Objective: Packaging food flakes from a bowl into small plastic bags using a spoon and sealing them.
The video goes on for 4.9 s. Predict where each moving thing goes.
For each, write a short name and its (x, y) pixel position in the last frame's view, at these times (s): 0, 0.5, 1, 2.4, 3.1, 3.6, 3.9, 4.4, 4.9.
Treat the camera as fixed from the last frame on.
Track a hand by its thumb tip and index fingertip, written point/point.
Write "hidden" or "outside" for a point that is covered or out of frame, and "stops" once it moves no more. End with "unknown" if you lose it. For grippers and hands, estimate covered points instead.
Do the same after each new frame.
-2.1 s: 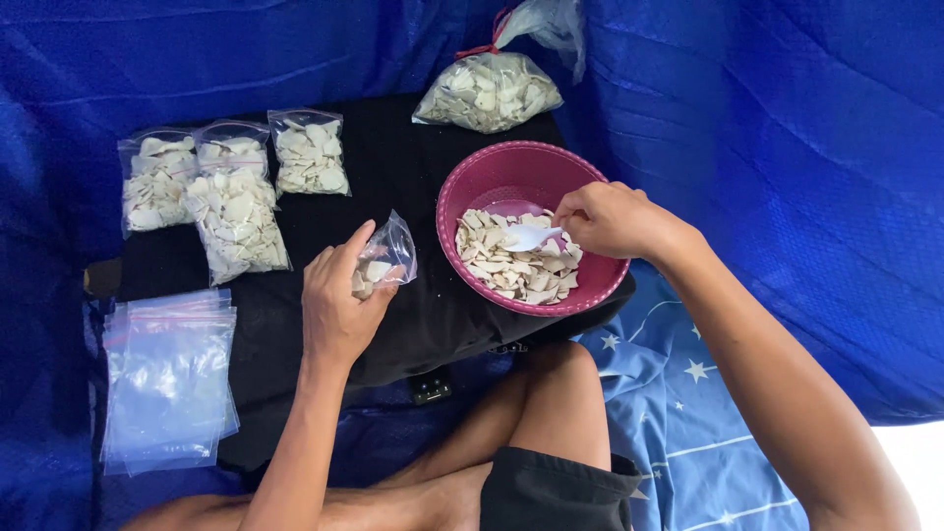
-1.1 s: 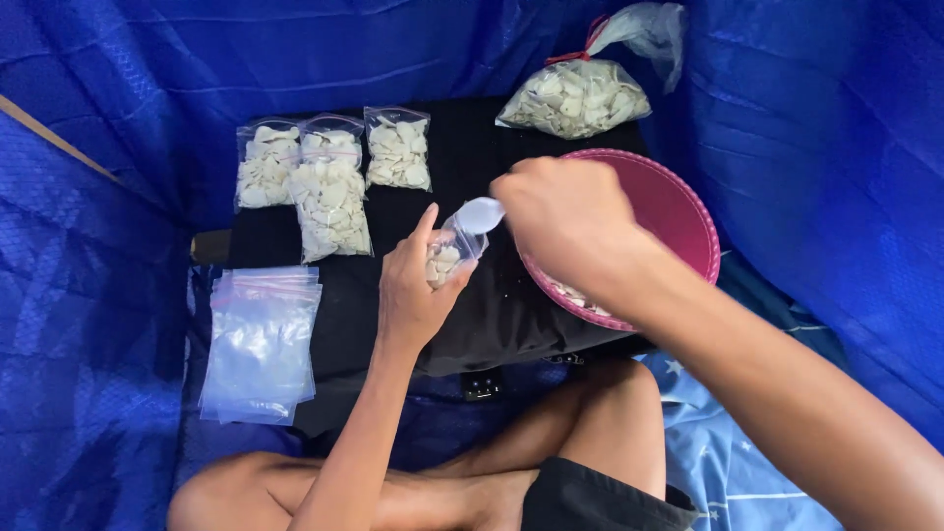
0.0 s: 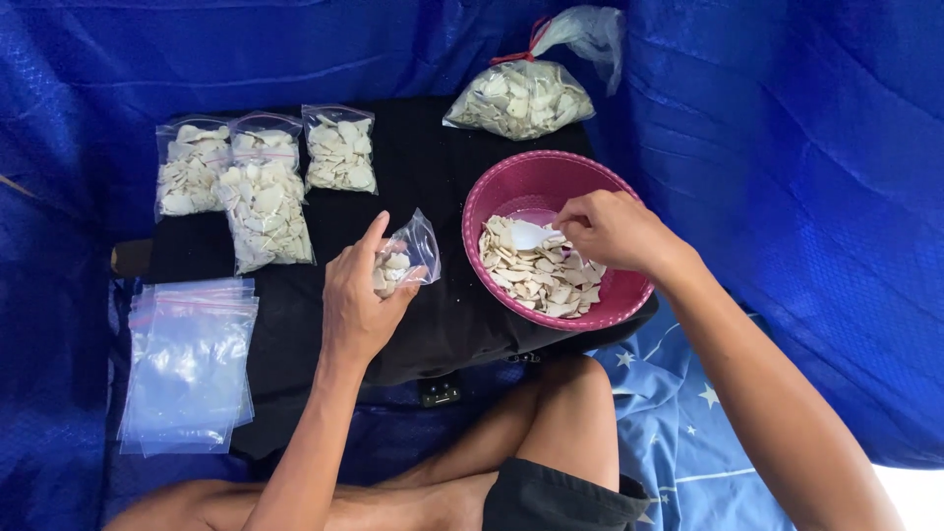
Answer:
white plastic spoon: (549, 235) (546, 224) (430, 216) (538, 223) stops
small clear zip bag of flakes: (403, 258) (403, 260) (397, 255) (377, 265) (332, 296) (343, 292) (346, 295) (346, 295) (331, 308)
left hand: (423, 272)/(386, 213) (422, 273)/(385, 212) (419, 269)/(378, 212) (366, 307)/(347, 275) (299, 300)/(239, 301) (321, 315)/(230, 287) (331, 313)/(261, 286) (323, 297)/(267, 276) (297, 310)/(297, 297)
right hand: (567, 231)/(556, 234) (569, 222)/(555, 226) (469, 223)/(459, 217) (387, 272)/(379, 243) (375, 274)/(371, 271) (397, 272)/(396, 292) (400, 270)/(391, 281) (408, 275)/(388, 271) (387, 286)/(382, 285)

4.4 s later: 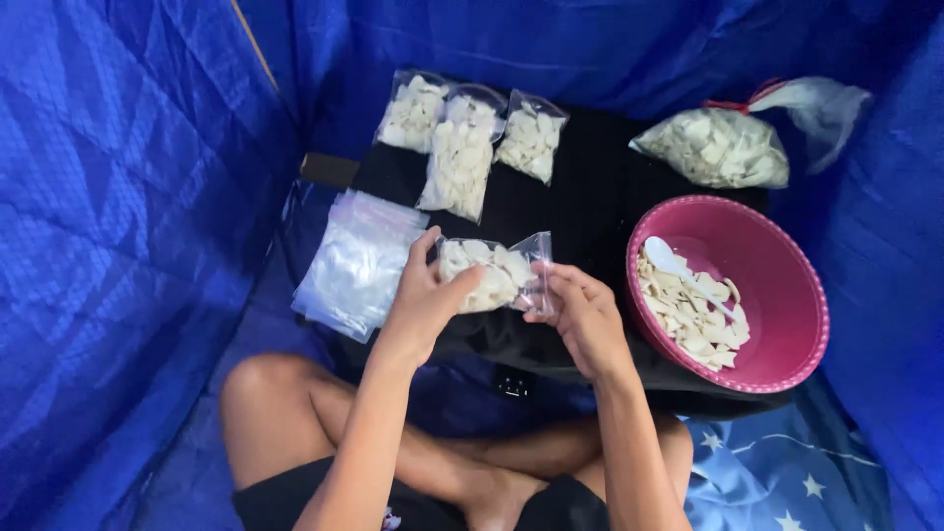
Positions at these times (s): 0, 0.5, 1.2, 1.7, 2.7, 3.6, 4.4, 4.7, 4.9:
white plastic spoon: (689, 277) (689, 277) (689, 277) (689, 277) (689, 277) (689, 277) (689, 277) (694, 286) (743, 279)
small clear zip bag of flakes: (493, 274) (476, 280) (509, 293) (487, 219) (503, 240) (521, 265) (577, 278) (589, 288) (592, 290)
left hand: (480, 267)/(435, 232) (454, 270)/(452, 260) (507, 312)/(501, 287) (497, 238)/(494, 224) (511, 251)/(507, 234) (526, 277)/(524, 245) (584, 282)/(583, 257) (596, 293)/(595, 273) (594, 292)/(594, 278)
right hand: (552, 279)/(534, 268) (530, 281)/(524, 278) (517, 233)/(511, 227) (550, 247)/(547, 223) (520, 276)/(518, 262) (541, 276)/(541, 266) (744, 288)/(738, 289) (726, 310)/(723, 305) (776, 307)/(769, 306)

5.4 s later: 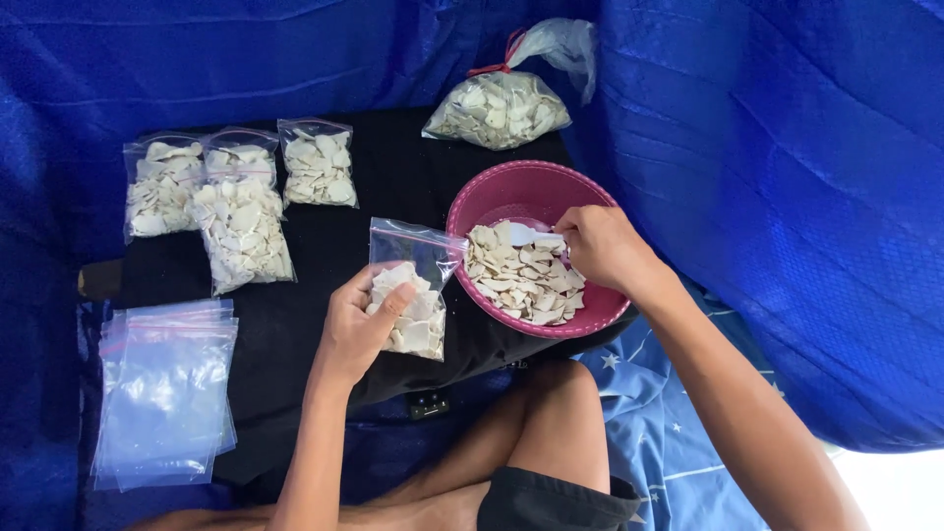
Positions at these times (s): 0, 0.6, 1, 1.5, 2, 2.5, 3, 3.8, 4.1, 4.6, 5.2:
white plastic spoon: (543, 237) (494, 223) (465, 249) (454, 209) (529, 215) (609, 254) (551, 243) (508, 253) (528, 238) (510, 215) (411, 218)
right hand: (573, 235)/(562, 238) (544, 219)/(527, 216) (513, 222)/(503, 229) (500, 184)/(480, 177) (563, 217)/(556, 216) (635, 240)/(636, 243) (587, 252)/(576, 268) (531, 271)/(529, 275) (552, 250)/(553, 258) (548, 225)/(558, 236) (461, 211)/(456, 219)

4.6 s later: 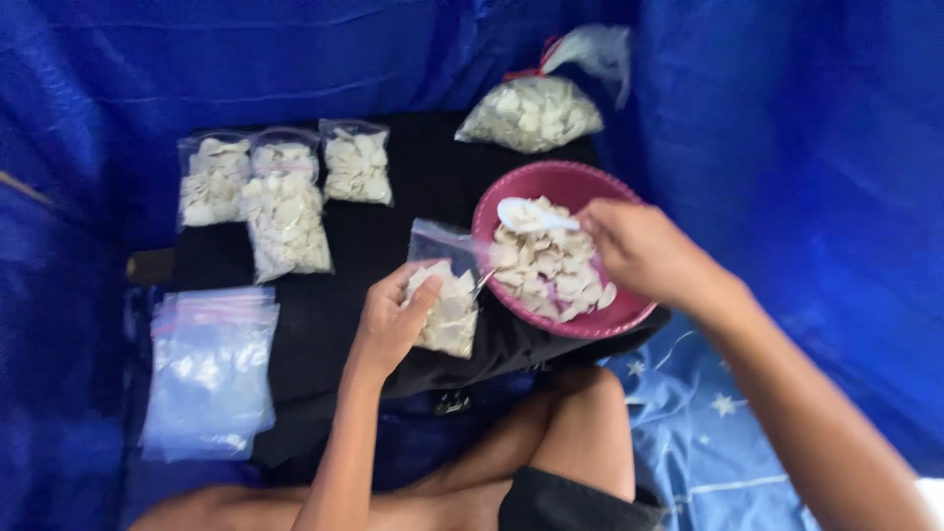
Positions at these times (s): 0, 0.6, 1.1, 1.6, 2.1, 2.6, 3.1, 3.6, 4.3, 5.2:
white plastic spoon: (549, 220) (454, 216) (579, 188) (615, 196) (568, 230) (545, 243) (555, 222) (469, 235) (529, 186) (554, 252)
right hand: (586, 232)/(595, 244) (504, 212)/(498, 219) (618, 186)/(612, 192) (651, 191)/(645, 199) (599, 226)/(590, 228) (570, 238)/(555, 241) (593, 224)/(580, 226) (498, 222)/(493, 230) (570, 179)/(571, 180) (574, 253)/(563, 258)

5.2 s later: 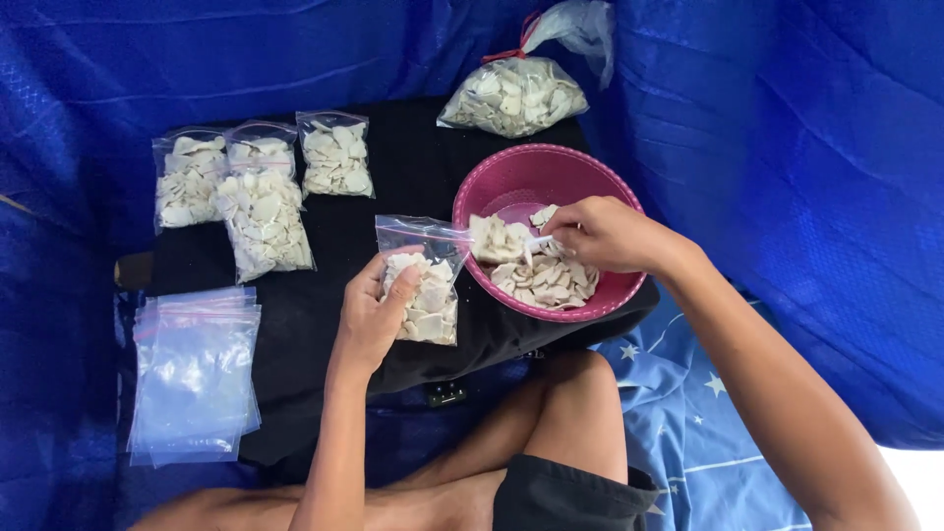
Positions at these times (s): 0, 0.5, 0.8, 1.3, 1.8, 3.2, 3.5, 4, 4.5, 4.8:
white plastic spoon: (540, 240) (558, 245) (575, 191) (548, 206) (498, 203) (519, 233) stops
small clear zip bag of flakes: (420, 280) (422, 282) (422, 282) (421, 282) (425, 282) (360, 243) (349, 281) (346, 285) (359, 262) (340, 280)
left hand: (415, 273)/(422, 252) (417, 274)/(424, 253) (416, 273)/(423, 252) (415, 274)/(423, 254) (419, 274)/(425, 253) (325, 236)/(348, 224) (305, 246)/(278, 210) (344, 247)/(337, 250) (360, 290)/(351, 257) (325, 299)/(313, 261)
right hand: (559, 240)/(550, 246) (591, 236)/(578, 240) (606, 190)/(596, 188) (575, 210)/(558, 210) (545, 202)/(525, 202) (408, 297)/(419, 216) (368, 293)/(354, 270) (363, 298)/(352, 277) (396, 277)/(374, 256) (413, 256)/(377, 225)

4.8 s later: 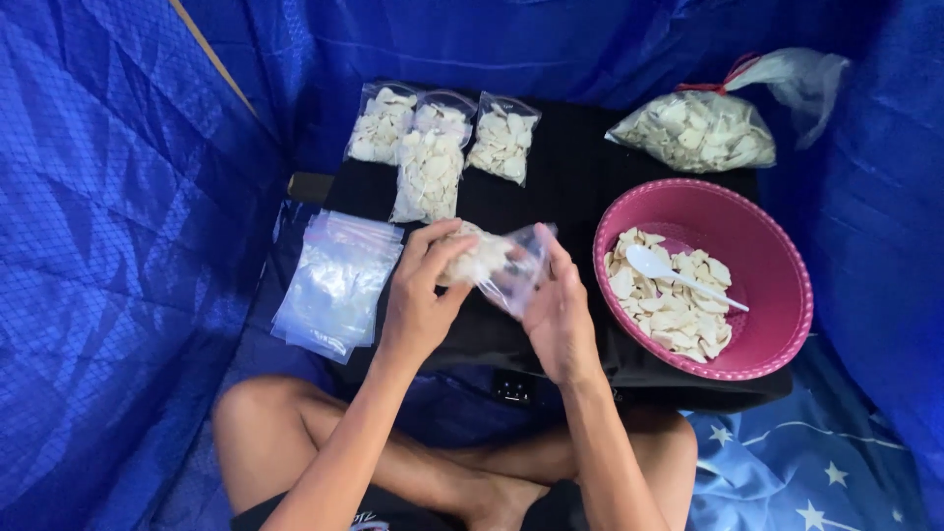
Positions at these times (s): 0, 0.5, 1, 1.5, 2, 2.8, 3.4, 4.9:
white plastic spoon: (683, 279) (683, 279) (683, 279) (683, 279) (683, 279) (683, 279) hidden (725, 306)
small clear zip bag of flakes: (491, 264) (490, 291) (474, 288) (475, 299) (544, 283) (593, 277) (595, 282) (592, 292)
left hand: (471, 276)/(478, 239) (474, 279)/(438, 229) (451, 257)/(442, 251) (453, 274)/(442, 275) (534, 274)/(543, 261) (561, 244)/(590, 255) (615, 327)/(596, 227) (614, 301)/(603, 245)
right hand: (568, 266)/(538, 227) (524, 277)/(525, 236) (547, 279)/(532, 255) (524, 279)/(526, 263) (569, 235)/(563, 217) (685, 246)/(664, 226) (632, 284)/(610, 252) (751, 316)/(734, 317)

